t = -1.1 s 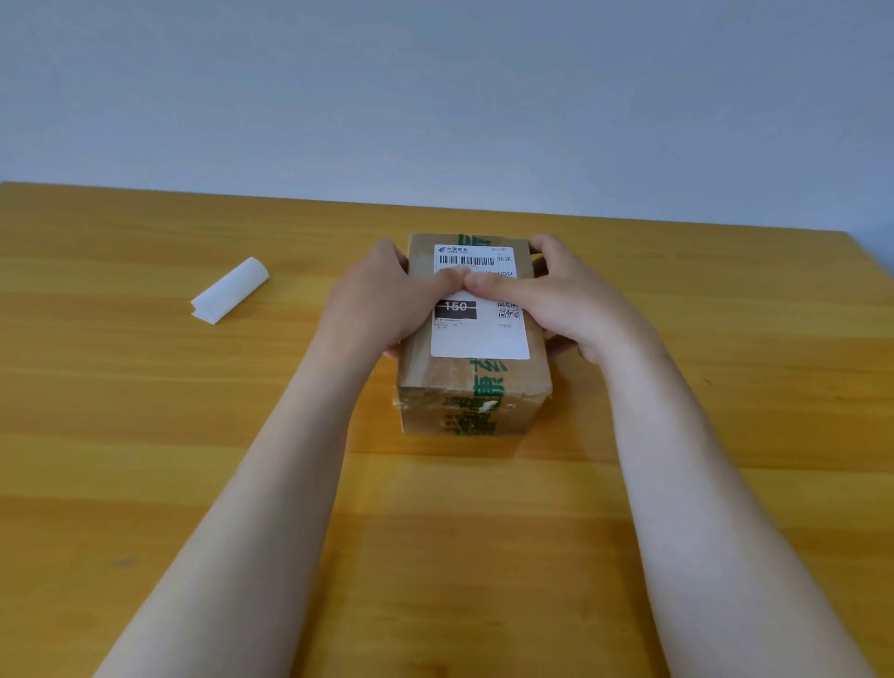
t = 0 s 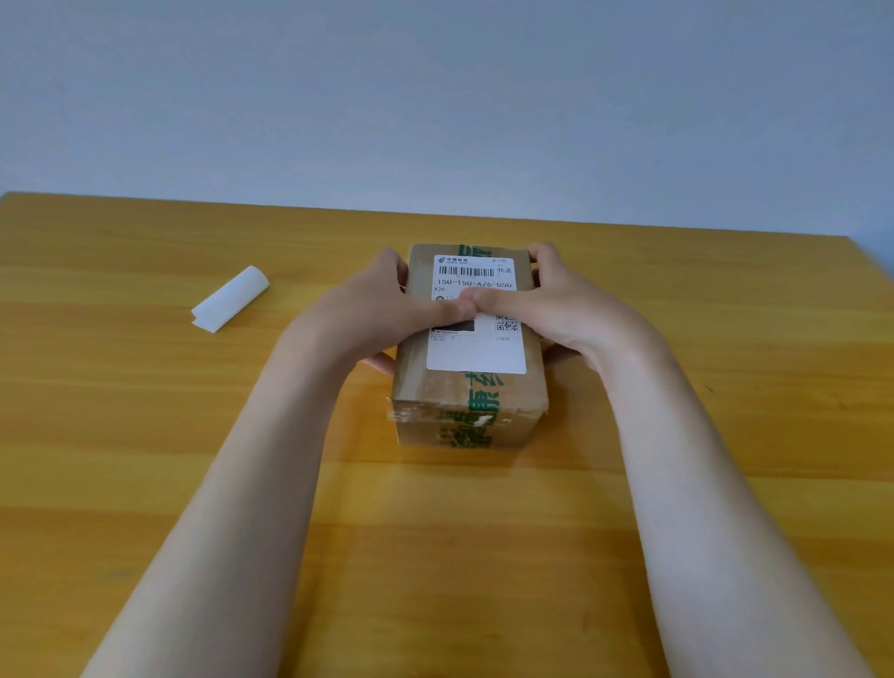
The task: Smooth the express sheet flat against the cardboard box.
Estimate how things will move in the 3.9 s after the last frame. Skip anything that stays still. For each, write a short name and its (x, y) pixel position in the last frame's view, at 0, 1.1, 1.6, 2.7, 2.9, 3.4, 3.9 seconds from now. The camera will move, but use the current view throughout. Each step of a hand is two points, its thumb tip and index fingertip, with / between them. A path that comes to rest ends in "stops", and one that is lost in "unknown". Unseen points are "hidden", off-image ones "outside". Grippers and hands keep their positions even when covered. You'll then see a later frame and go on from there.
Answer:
cardboard box with white shipping label: (469, 344) (466, 354) (470, 352) (471, 366) stops
left hand: (475, 302)/(424, 287) (486, 312)/(457, 310) (480, 315)/(423, 295) (473, 312)/(422, 303) (469, 282)/(420, 301) (440, 263)/(407, 308) (435, 263)/(426, 307)
right hand: (459, 291)/(502, 267) (459, 335)/(500, 265) (459, 302)/(497, 272) (472, 320)/(503, 286) (476, 283)/(505, 281) (496, 258)/(511, 283) (508, 256)/(510, 282)

